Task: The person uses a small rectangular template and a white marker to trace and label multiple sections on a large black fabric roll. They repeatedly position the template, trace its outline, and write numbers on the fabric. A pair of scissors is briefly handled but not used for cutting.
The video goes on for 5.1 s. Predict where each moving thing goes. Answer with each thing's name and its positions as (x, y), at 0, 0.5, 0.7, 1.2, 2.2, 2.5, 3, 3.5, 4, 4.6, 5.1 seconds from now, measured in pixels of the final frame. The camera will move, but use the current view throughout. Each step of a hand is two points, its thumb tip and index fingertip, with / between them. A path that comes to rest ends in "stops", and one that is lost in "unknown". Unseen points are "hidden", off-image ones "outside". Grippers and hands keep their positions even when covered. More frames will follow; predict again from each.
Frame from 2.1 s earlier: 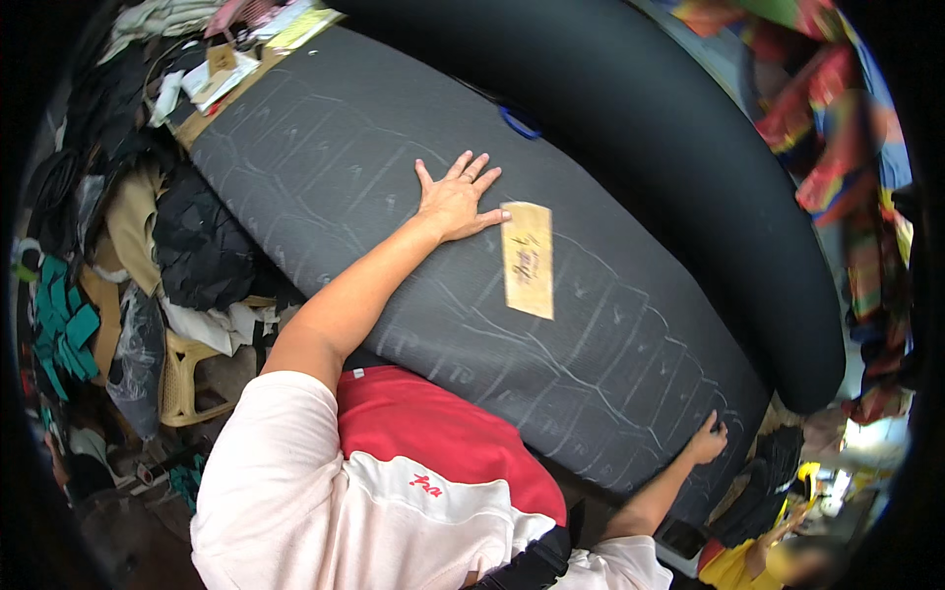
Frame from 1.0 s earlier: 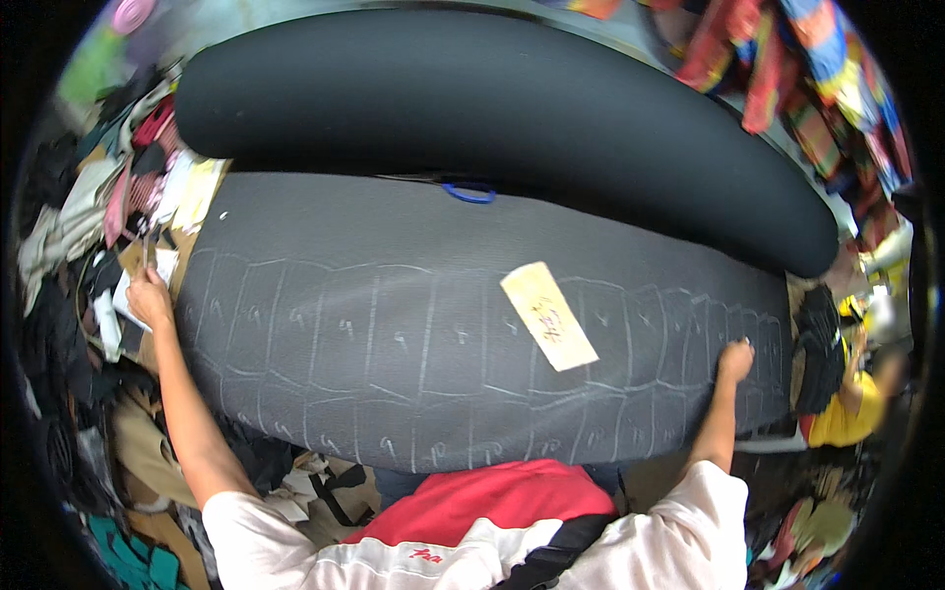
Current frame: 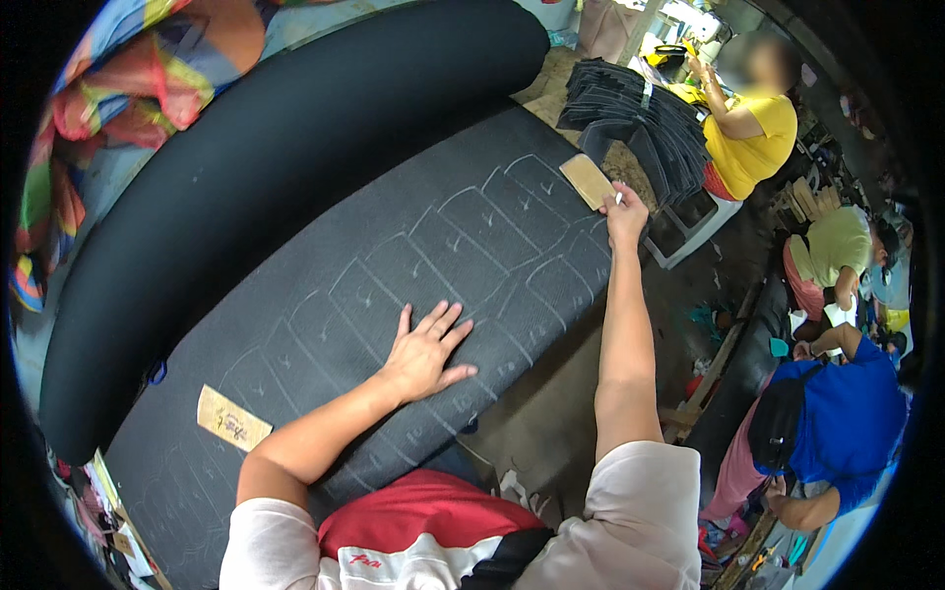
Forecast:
small rounded cardboard template: (588, 181) (581, 176) (576, 175) (578, 173) (592, 188) (584, 181) (584, 183) (588, 185) (584, 189) (610, 190) (480, 245)
white marking pencil: (619, 198) (604, 188) (606, 193) (644, 205) (640, 196) (594, 177) (569, 168) (590, 191) (613, 217) hidden hidden
left hand: (472, 374)/(467, 324) (570, 213)/(572, 188) (570, 206)/(566, 182) (572, 206)/(573, 187) (584, 220)/(586, 202) (595, 225)/(587, 203) (596, 227)/(588, 203) (594, 227)/(589, 201) (584, 231)/(581, 205) (537, 269)/(531, 236) (501, 245)/(485, 221)
right hand: (601, 197)/(607, 184) (593, 187)/(603, 177) (600, 188)/(608, 181) (648, 198)/(642, 194) (640, 190)/(638, 190) (595, 177)/(595, 175) (577, 166)/(578, 163) (608, 185)/(613, 185) (614, 216)/(615, 213) (595, 209)/(619, 205) (496, 276)/(499, 260)

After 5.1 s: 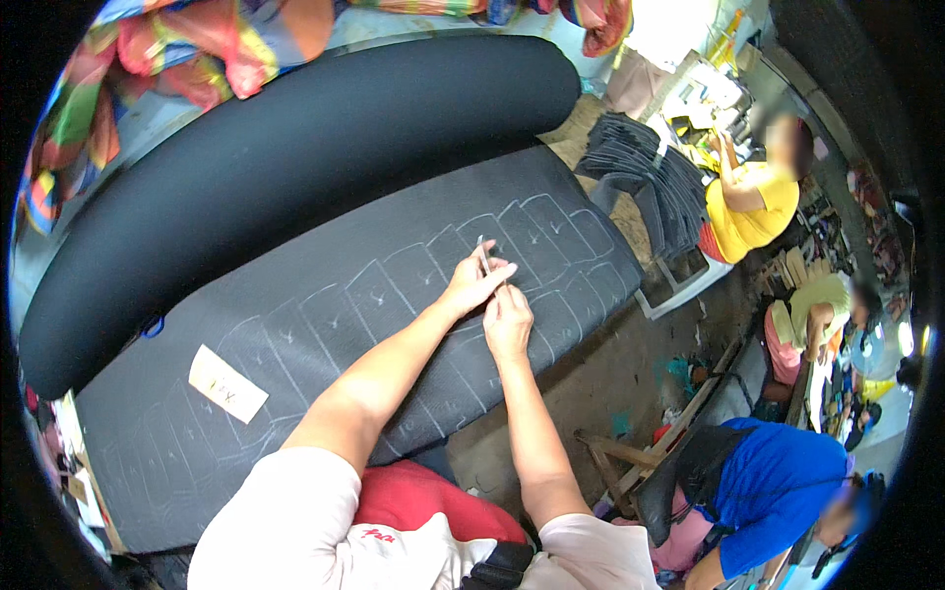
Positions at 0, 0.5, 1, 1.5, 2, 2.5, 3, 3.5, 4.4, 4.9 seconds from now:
small rounded cardboard template: (487, 265) (205, 354) (112, 476) (69, 473) (82, 479) stops
long cardboard template with handwriting: (227, 383) (227, 383) (213, 382) (221, 374) (196, 394) (241, 449) stops
white marking pencil: hidden (330, 298) (240, 350) (242, 342) (220, 352) (450, 231) (531, 230) (567, 231) (319, 85) (307, 133)
blue-handled scissors: (151, 329) (151, 329) (151, 329) (151, 329) (151, 329) (151, 329) (151, 329) (180, 346) (157, 405) (154, 471)
black fabric sheet with traced outlines: (376, 317) (376, 317) (376, 317) (376, 317) (376, 317) (376, 317) (364, 361) (363, 385) (200, 447) (200, 447)
large black fabric roll: (288, 155) (288, 155) (288, 155) (288, 155) (288, 155) (288, 155) (288, 155) (288, 155) (198, 207) (180, 218)
left hand: (505, 269)/(493, 245) (175, 348)/(211, 321) (103, 483)/(104, 445) unknown
right hand: (496, 296)/(501, 282) (328, 300)/(320, 287) (247, 392)/(231, 346) (259, 382)/(239, 345) (229, 399)/(214, 345) (399, 248)/(451, 220) (473, 232)/(535, 223) (519, 225)/(573, 224) (284, 128)/(317, 76) (295, 159)/(293, 130)

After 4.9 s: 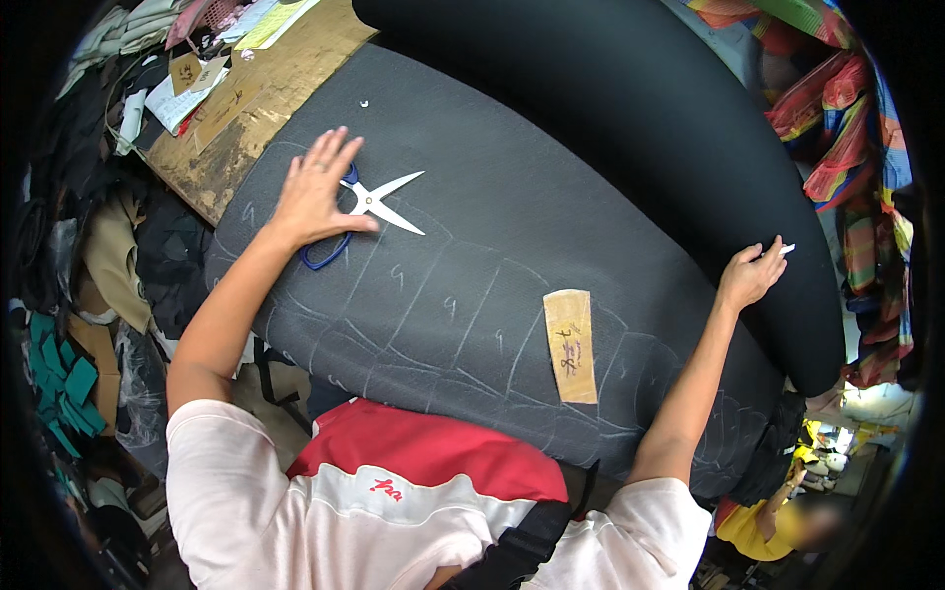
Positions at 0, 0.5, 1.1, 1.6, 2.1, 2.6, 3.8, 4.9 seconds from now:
white marking pencil: (783, 251) (793, 227) (685, 285) (685, 390) (744, 324) (803, 194) (606, 182) (643, 203)
blue-handled scissors: (363, 201) (287, 169) (245, 128) (245, 128) (245, 128) (245, 128) (249, 106) (381, 71)
black fabric sheet with traced outlines: (487, 280) (487, 280) (487, 280) (546, 346) (526, 336) (532, 275) (581, 283) (581, 283)
large black fabric roll: (664, 118) (690, 150) (658, 191) (658, 191) (658, 191) (665, 121) (696, 140) (696, 140)
left hand: (369, 228)/(354, 149) (285, 186)/(271, 163) (414, 259)/(415, 187) (385, 278)/(397, 204) (404, 326)/(414, 236) (412, 335)/(421, 255) (261, 138)/(216, 139) (634, 214)/(637, 196)
right hand: (759, 241)/(780, 233) (769, 221)/(789, 211) (659, 305)/(697, 279) (648, 376)/(688, 381) (684, 311)/(748, 311) (761, 178)/(797, 182) (619, 200)/(606, 174) (658, 208)/(659, 198)

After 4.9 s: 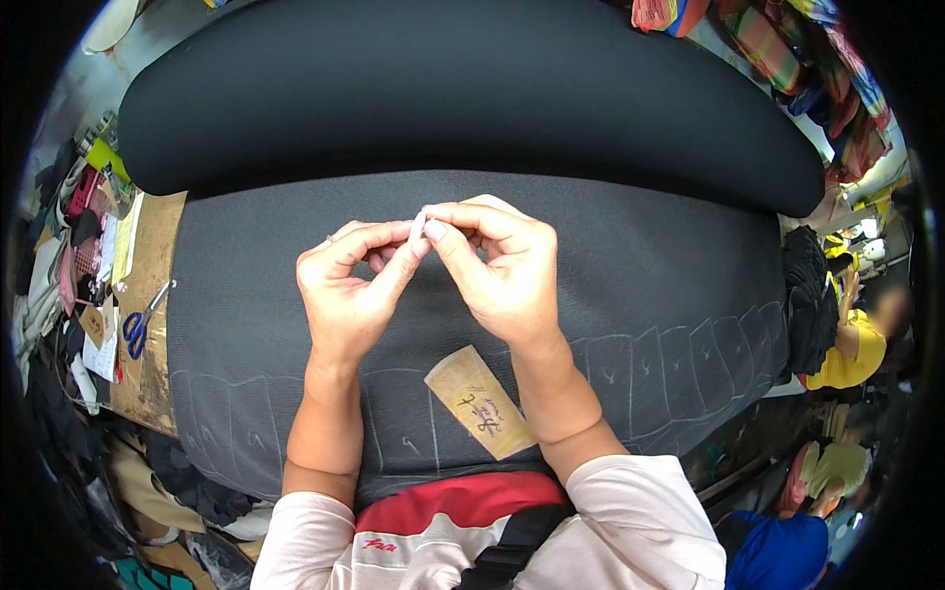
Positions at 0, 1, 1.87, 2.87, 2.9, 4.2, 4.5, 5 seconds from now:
white marking pencil: (418, 229) (420, 228) (405, 220) (413, 221) (412, 221) (411, 240) (419, 244) (431, 245)
white paper wrapper strip: hidden hidden hidden hidden hidden (423, 236) (404, 229) (406, 232)
left hand: (423, 244)/(413, 223) (417, 227)/(419, 208) (394, 216)/(403, 210) (393, 216)/(403, 214) (392, 216)/(403, 213) (396, 221)/(404, 216) (392, 229)/(402, 223) (385, 237)/(393, 230)
right hand: (430, 226)/(428, 210) (424, 218)/(432, 233) (418, 236)/(418, 223) (421, 232)/(410, 200) (421, 232)/(410, 202) (410, 235)/(397, 201) (415, 229)/(406, 196) (419, 219)/(418, 203)

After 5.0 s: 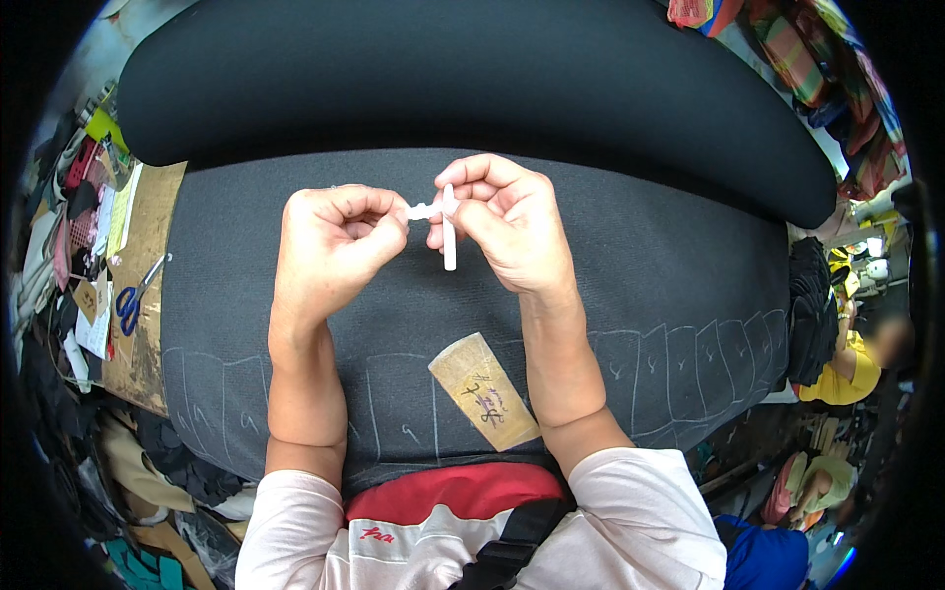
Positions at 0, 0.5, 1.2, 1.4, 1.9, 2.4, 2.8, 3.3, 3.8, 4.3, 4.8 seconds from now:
white marking pencil: (449, 227) (457, 225) (476, 211) (483, 202) (508, 187) (526, 198) (553, 182) (572, 178) (589, 168) (590, 169) (610, 168)
white paper wrapper strip: (422, 211) (426, 217) (408, 213) (420, 199) (432, 187) (442, 183) (454, 179) (462, 181) (472, 174) (465, 171) (467, 158)
left hand: (398, 216)/(407, 209) (395, 227)/(401, 218) (363, 221)/(372, 215) (358, 220)/(367, 213) (353, 217)/(363, 212) (350, 214)/(360, 207) (345, 210)/(355, 207) (344, 210)/(354, 206) (343, 206)/(354, 208) (325, 204)/(338, 202) (304, 198)/(318, 194)
right hand: (438, 198)/(437, 181) (452, 201)/(444, 184) (468, 186)/(459, 162) (482, 172)/(473, 143) (512, 157)/(494, 141) (545, 145)/(512, 139) (570, 141)/(531, 138) (596, 142)/(566, 144) (602, 141)/(581, 142) (622, 146)/(595, 144) (626, 146)/(602, 144)

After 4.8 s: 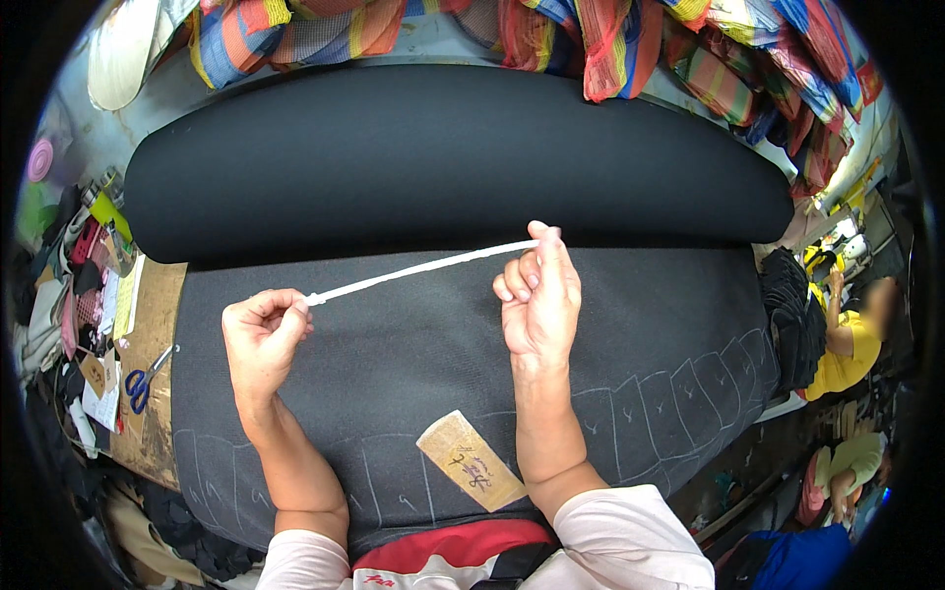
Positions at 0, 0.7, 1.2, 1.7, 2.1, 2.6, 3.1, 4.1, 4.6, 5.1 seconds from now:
white marking pencil: (540, 254) (547, 252) (558, 250) (568, 266) (570, 262) (573, 265) (576, 263) (572, 271) (585, 266) (536, 259)
white paper wrapper strip: (421, 267) (411, 267) (411, 263) (419, 260) (412, 262) (408, 258) (406, 258) (399, 257) (286, 264) (179, 282)
left hand: (297, 305)/(308, 302) (280, 296)/(288, 295) (268, 293)/(276, 292) (260, 291)/(267, 291) (252, 293)/(260, 291) (243, 292)/(250, 290) (237, 292)/(245, 289) (218, 288)/(226, 286) (198, 290)/(206, 286) (142, 316)/(146, 316)
right hand: (551, 232)/(531, 234) (572, 233)/(543, 235) (575, 229)/(557, 235) (595, 230)/(568, 233) (596, 229)/(569, 234) (597, 230)/(574, 238) (607, 230)/(576, 236) (605, 231)/(577, 237) (618, 228)/(588, 234) (555, 215)/(527, 235)

